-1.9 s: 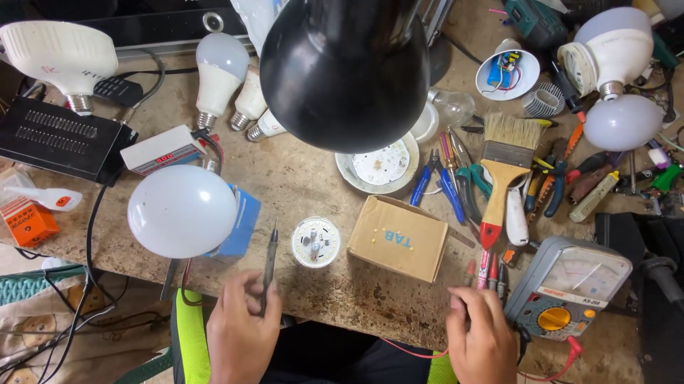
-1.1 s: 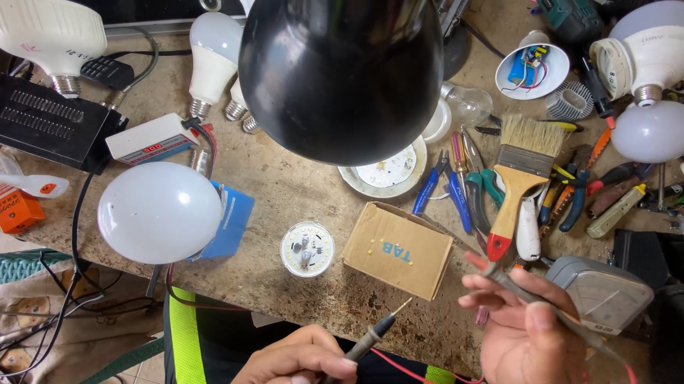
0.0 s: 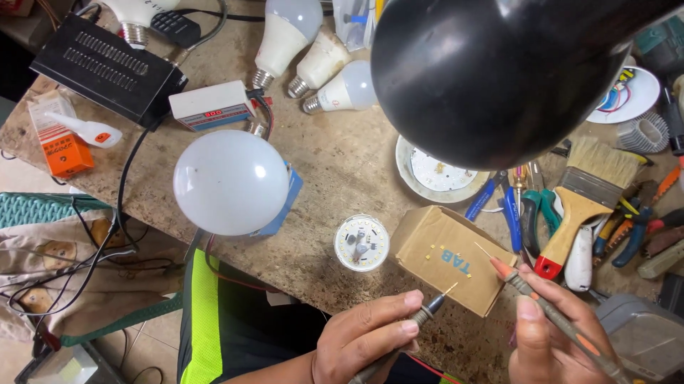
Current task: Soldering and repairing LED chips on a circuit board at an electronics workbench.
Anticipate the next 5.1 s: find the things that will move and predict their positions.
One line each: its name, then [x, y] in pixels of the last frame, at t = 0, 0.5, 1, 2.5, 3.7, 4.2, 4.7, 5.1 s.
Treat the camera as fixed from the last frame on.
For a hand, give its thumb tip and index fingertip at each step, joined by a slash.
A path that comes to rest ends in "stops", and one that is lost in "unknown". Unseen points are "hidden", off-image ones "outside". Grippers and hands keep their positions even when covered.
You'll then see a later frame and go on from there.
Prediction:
black-tipped multimeter probe: [404, 333] [405, 307] [411, 316] [409, 326] hidden [222, 313] [247, 200] [204, 338]
red-tipped multimeter probe: [556, 317] [558, 328] [559, 331] [547, 324] hidden hidden [568, 295] [596, 359]
large white globe bulb in blue box: [232, 183] [232, 183] [232, 183] [232, 183] [232, 183] [232, 183] [278, 148] [293, 133]
left hand: [410, 345]/[410, 324] [410, 305]/[411, 289] [422, 309]/[425, 289] [430, 314]/[430, 290] unknown
right hand: [526, 296]/[523, 271] [521, 307]/[512, 288] stops

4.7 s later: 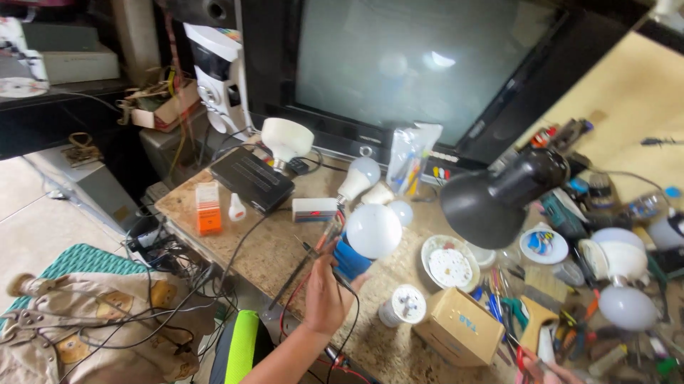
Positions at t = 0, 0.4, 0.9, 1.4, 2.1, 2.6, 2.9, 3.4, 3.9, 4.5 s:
black-tipped multimeter probe: [329, 267] [351, 307] [446, 345] [454, 332] stops
red-tipped multimeter probe: [540, 366] [553, 381] [539, 374] [532, 361] [530, 364] stops
left hand: [367, 277]/[333, 243] [373, 332]/[362, 310] [460, 359]/[454, 333] [467, 329]/[464, 318] stops
right hand: outside/[538, 371] [525, 363]/[522, 353] [512, 353]/[506, 346] [509, 341]/[502, 337] [505, 343]/[499, 339] [504, 345]/[499, 340] [508, 353]/[504, 344] stops

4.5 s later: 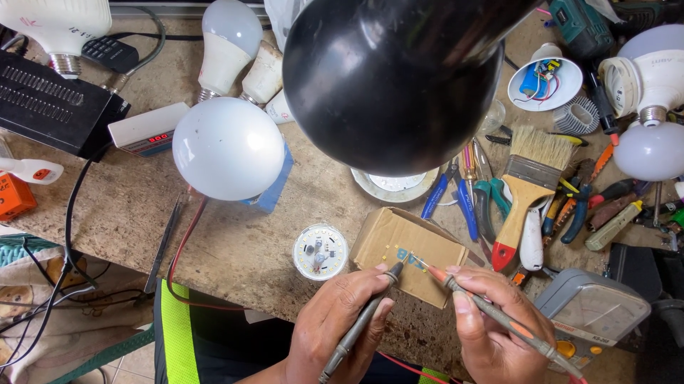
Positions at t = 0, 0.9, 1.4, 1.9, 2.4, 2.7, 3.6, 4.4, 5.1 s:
black-tipped multimeter probe: [364, 317] [364, 320] [362, 325] [362, 321] [361, 321] [345, 335] [373, 333] stops
red-tipped multimeter probe: [500, 316] [500, 311] [500, 313] [498, 313] [504, 313] [509, 324] [514, 335] stops
tiny yellow LED chip: hidden hidden hidden [413, 259] [413, 259] [421, 267] [427, 268] [418, 275] [418, 275]
left hand: [386, 305]/[386, 279] [386, 307]/[387, 280] [384, 307]/[387, 282] [386, 305]/[387, 281] [387, 308]/[386, 283] [366, 327]/[364, 301] [396, 325]/[394, 304] stops
right hand: [466, 296]/[459, 282] [462, 291]/[457, 275] [462, 290]/[459, 275] [462, 292]/[460, 277] [468, 294]/[465, 278] [472, 302]/[467, 286] [480, 309]/[472, 302] stops

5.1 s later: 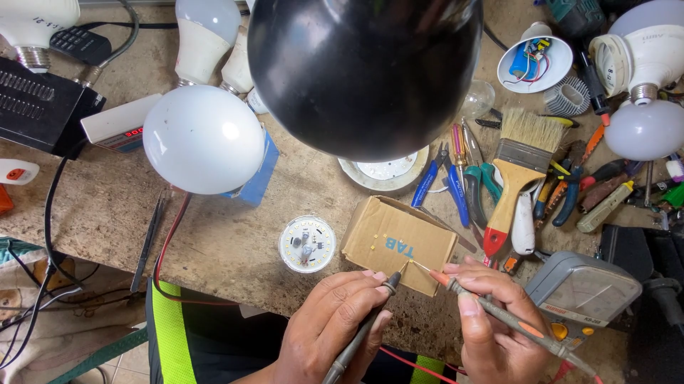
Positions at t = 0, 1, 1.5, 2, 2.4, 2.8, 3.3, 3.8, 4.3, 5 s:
black-tipped multimeter probe: [363, 326] [362, 329] [363, 331] [361, 333] [356, 334] [357, 335] [353, 334] [347, 331] [348, 333] [340, 329]
left hand: [385, 314]/[385, 293] [385, 318]/[385, 296] [384, 319]/[384, 298] [383, 323]/[383, 300] [379, 325]/[380, 300] [379, 323]/[380, 299] [375, 323]/[377, 299] [369, 319]/[370, 296] [369, 322]/[369, 301] [364, 318]/[366, 293]

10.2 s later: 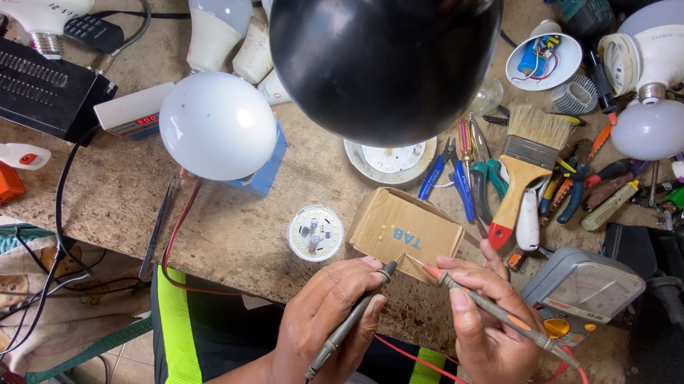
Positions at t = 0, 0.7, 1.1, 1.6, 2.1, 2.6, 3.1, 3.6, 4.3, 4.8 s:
black-tipped multimeter probe: [352, 317] [352, 316] [347, 316] [325, 310] [343, 301] [348, 299] [347, 299] [348, 299] stops
red-tipped multimeter probe: [499, 313] [499, 312] [501, 313] [494, 310] [483, 279] [487, 280] [488, 277] stops
left hand: [379, 302]/[380, 280] [379, 299]/[382, 280] [373, 301]/[374, 279] [351, 294]/[350, 267] [364, 283]/[366, 260] [368, 281]/[370, 258] [368, 279]/[369, 256] [370, 282]/[369, 257] stops
right hand: [460, 290]/[453, 282] [459, 288]/[447, 281] [463, 290]/[455, 284] [453, 283]/[453, 269] [443, 260]/[443, 246] stops

